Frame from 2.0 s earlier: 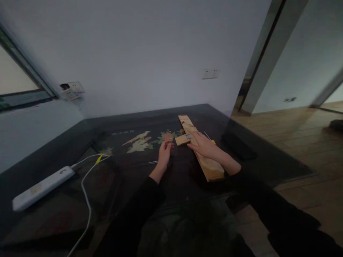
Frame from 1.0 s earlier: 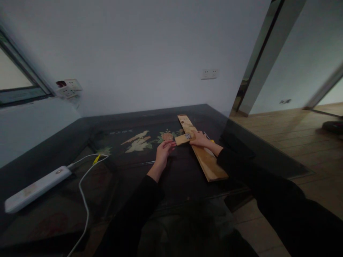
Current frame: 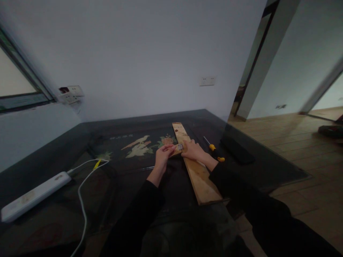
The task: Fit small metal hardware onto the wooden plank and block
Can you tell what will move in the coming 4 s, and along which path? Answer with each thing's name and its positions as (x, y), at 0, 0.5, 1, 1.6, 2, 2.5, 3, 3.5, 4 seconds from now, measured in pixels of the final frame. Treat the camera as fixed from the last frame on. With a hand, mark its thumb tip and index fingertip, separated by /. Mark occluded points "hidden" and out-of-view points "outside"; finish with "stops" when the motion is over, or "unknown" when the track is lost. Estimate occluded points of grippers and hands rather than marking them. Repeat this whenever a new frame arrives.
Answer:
left hand: (177, 146)/(173, 147) (179, 148)/(175, 146) (179, 153)/(178, 148) (182, 156)/(180, 149) stops
right hand: (181, 155)/(184, 142) (181, 160)/(183, 147) (184, 160)/(185, 148) (182, 145)/(181, 145) (178, 149)/(179, 149) stops

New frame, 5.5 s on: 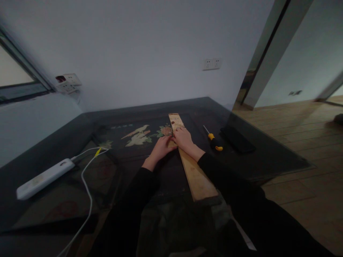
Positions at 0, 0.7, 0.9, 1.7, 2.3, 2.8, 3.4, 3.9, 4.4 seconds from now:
small metal screw: hidden hidden hidden hidden hidden hidden (171, 135) (172, 135) (164, 141)
left hand: (176, 147)/(174, 136) (176, 147)/(174, 136) (176, 147)/(174, 136) (176, 147)/(174, 136) (176, 147)/(173, 135) (176, 147)/(174, 134) (176, 147)/(173, 134) (172, 140)/(171, 135) (163, 140)/(163, 141)

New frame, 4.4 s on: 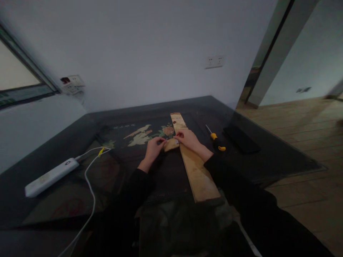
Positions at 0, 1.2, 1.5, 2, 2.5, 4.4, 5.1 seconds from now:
small metal screw: (166, 141) (134, 147) hidden hidden hidden hidden hidden
left hand: (164, 140)/(165, 141) (133, 147)/(132, 146) (133, 144)/(132, 144) (175, 138)/(176, 138) (176, 144)/(177, 143) stops
right hand: (174, 137)/(176, 138) (177, 138)/(177, 139) (178, 138)/(177, 139) (176, 144)/(175, 136) (175, 149)/(175, 141) stops

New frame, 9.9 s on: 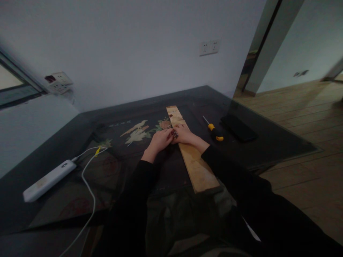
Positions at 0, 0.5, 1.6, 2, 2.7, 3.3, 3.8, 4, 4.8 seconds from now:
small metal screw: hidden hidden hidden hidden (174, 135) (175, 133) (174, 133) (175, 133) (127, 141)
left hand: (172, 136)/(173, 135) (174, 134)/(173, 135) (172, 136)/(173, 136) (173, 135)/(173, 137) (173, 137)/(173, 135) (174, 135)/(174, 134) (174, 134)/(173, 135) (174, 133)/(173, 134) (127, 141)/(127, 141)

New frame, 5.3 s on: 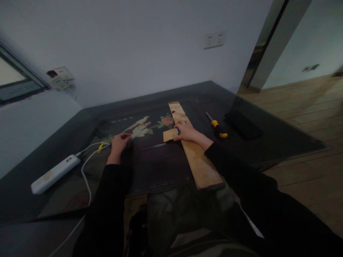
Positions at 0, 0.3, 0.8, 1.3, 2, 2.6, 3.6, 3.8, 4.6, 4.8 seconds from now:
small wooden block: (169, 135) (169, 135) (172, 133) (172, 135) (136, 129) (120, 136) (119, 139) stops
left hand: (131, 137)/(131, 137) (135, 131)/(135, 129) (174, 131)/(173, 127) (175, 138)/(174, 131) (140, 129)/(137, 126) (127, 135)/(127, 134) (177, 127)/(177, 129) (178, 127)/(176, 129) (175, 127)/(176, 125) (176, 128)/(176, 125)
right hand: (174, 141)/(174, 129) (174, 141)/(174, 130) (174, 141)/(174, 129) (174, 140)/(173, 128) (177, 126)/(176, 124) (178, 126)/(176, 125) (184, 121)/(181, 121) (182, 122)/(180, 123) (176, 125)/(179, 125) (177, 126)/(178, 126)

